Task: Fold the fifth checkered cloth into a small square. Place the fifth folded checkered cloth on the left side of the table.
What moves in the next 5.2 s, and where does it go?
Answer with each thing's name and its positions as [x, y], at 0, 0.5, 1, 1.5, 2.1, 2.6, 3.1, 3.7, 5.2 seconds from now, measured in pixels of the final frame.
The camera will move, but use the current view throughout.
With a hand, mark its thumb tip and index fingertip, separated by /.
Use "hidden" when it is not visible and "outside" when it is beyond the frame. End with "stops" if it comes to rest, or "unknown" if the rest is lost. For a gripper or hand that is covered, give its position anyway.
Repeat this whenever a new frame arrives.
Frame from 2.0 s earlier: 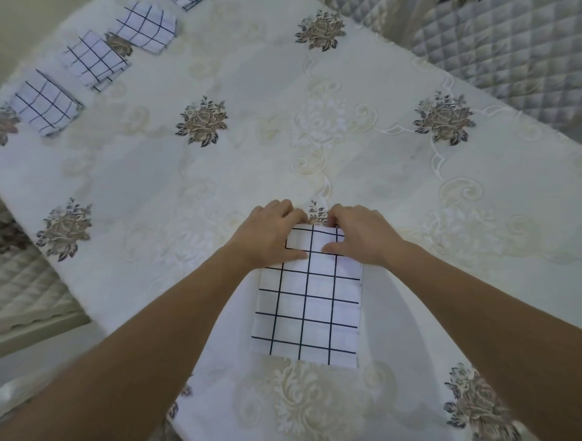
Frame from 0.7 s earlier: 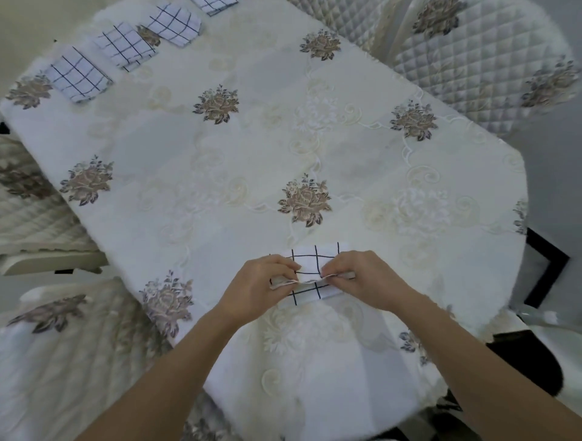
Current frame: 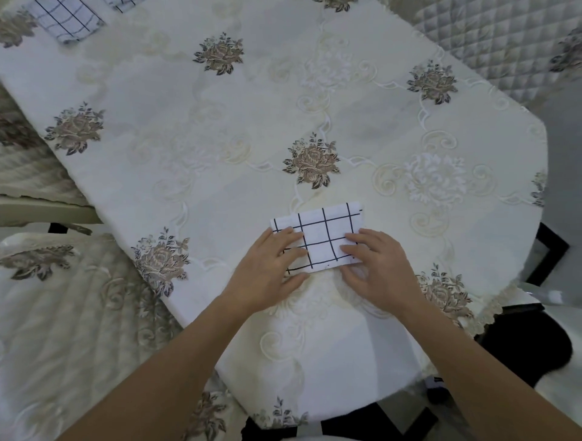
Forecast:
white checkered cloth: [318, 238] [320, 240] [318, 240] [313, 240] [317, 243] [315, 245] [312, 248] [317, 233] outside
left hand: [305, 272]/[303, 253] [322, 245]/[305, 211] [312, 237]/[297, 204] [302, 250]/[276, 211] [282, 241]/[272, 209] [282, 236]/[277, 242] [285, 237]/[280, 242] [279, 221]/[282, 236] outside
right hand: [343, 267]/[345, 252] [318, 237]/[322, 202] [321, 229]/[324, 196] [325, 237]/[332, 199] [352, 248]/[359, 250] [344, 229]/[348, 239] [334, 235]/[337, 242] [345, 212]/[338, 219] outside

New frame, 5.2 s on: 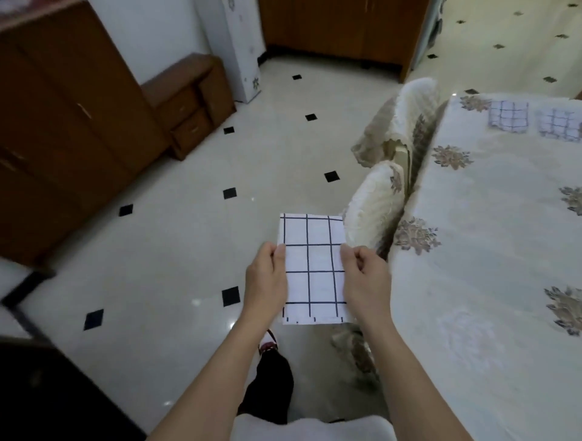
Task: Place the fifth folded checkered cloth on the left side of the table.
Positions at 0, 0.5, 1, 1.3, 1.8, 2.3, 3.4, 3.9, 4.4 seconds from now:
white checkered cloth: [314, 268] [228, 218] [218, 150] [239, 121] [289, 67] [323, 46] [440, 20] [503, 25] [575, 44]
left hand: [280, 245]/[280, 266] [199, 205]/[199, 219] [196, 134]/[196, 146] [221, 107]/[219, 117] [275, 53]/[273, 61] [314, 35]/[312, 40] [441, 7]/[434, 12] [511, 10]/[503, 12] outside
right hand: [345, 247]/[347, 270] [246, 196]/[247, 212] [235, 136]/[232, 145] [251, 105]/[251, 118] [304, 59]/[301, 64] [337, 39]/[333, 43] [456, 16]/[448, 18] [519, 25]/[510, 22] outside/[575, 39]

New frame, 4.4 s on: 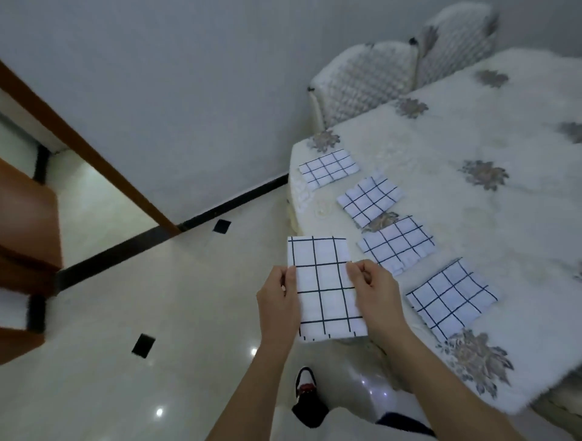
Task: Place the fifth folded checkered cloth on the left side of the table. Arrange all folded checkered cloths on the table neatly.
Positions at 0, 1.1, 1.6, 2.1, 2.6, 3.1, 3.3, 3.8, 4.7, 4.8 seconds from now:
white checkered cloth: [325, 288] [508, 354] [501, 351] [498, 351] [506, 351] stops
left hand: [290, 270]/[296, 288] [506, 318]/[498, 327] [501, 314]/[490, 321] [498, 314]/[488, 316] [490, 326]/[496, 319] [439, 324]/[452, 314] [427, 311]/[439, 294] [361, 234]/[370, 219] [357, 209]/[369, 192] [355, 210]/[367, 194]
right hand: [349, 264]/[353, 285] [560, 371]/[546, 377] [553, 367]/[539, 373] [547, 365]/[542, 376] [538, 381]/[542, 388] [521, 384]/[526, 387] [498, 358]/[506, 352] [412, 266]/[424, 257] [381, 212]/[384, 216] [378, 213]/[381, 216]

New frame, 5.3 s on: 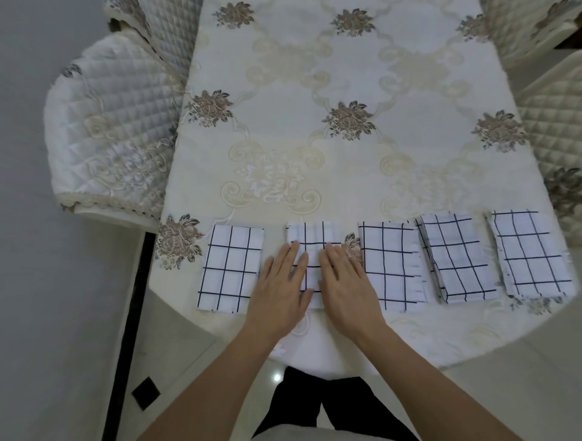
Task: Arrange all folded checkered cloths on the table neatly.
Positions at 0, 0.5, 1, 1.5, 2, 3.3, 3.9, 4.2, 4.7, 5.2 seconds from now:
white checkered cloth: [231, 268] [231, 268] [237, 263] stops
left hand: [310, 288]/[301, 255] [288, 295]/[280, 259] [235, 305]/[234, 271] [234, 307]/[237, 277] [260, 297]/[259, 262] [309, 295]/[295, 253] [307, 293]/[295, 253] [368, 308]/[363, 264] [391, 308]/[377, 269] [422, 305]/[410, 263]
right hand: [330, 278]/[329, 253] [322, 285]/[325, 255] [249, 302]/[260, 273] [252, 306]/[259, 279] [304, 297]/[299, 265] [323, 292]/[334, 260] [327, 294]/[340, 260] [383, 297]/[394, 265] [396, 309]/[401, 265] [438, 296]/[441, 256]

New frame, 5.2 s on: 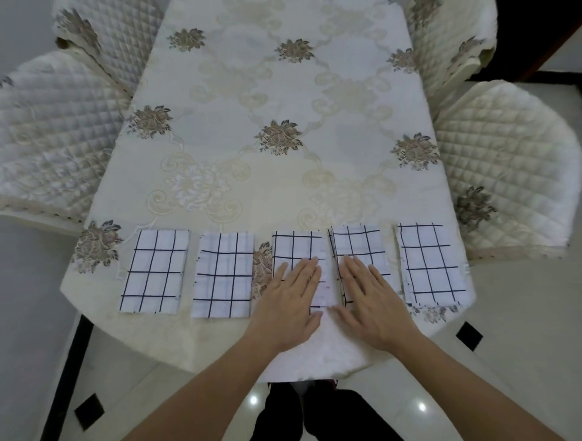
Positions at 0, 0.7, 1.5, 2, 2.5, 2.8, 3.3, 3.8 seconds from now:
white checkered cloth: [361, 264] [364, 271] [366, 272] stops
left hand: [319, 311]/[314, 271] [365, 313]/[355, 279] [368, 317]/[357, 281] [377, 313]/[360, 276] [428, 305]/[423, 269] [428, 311]/[418, 279] [427, 317]/[419, 283] [429, 311]/[421, 275]
right hand: [334, 302]/[344, 264] [375, 310]/[383, 272] [375, 314]/[384, 276] [391, 304]/[395, 267] [448, 283]/[447, 257] [449, 292]/[447, 266] [450, 296]/[451, 270] [446, 292]/[451, 263]

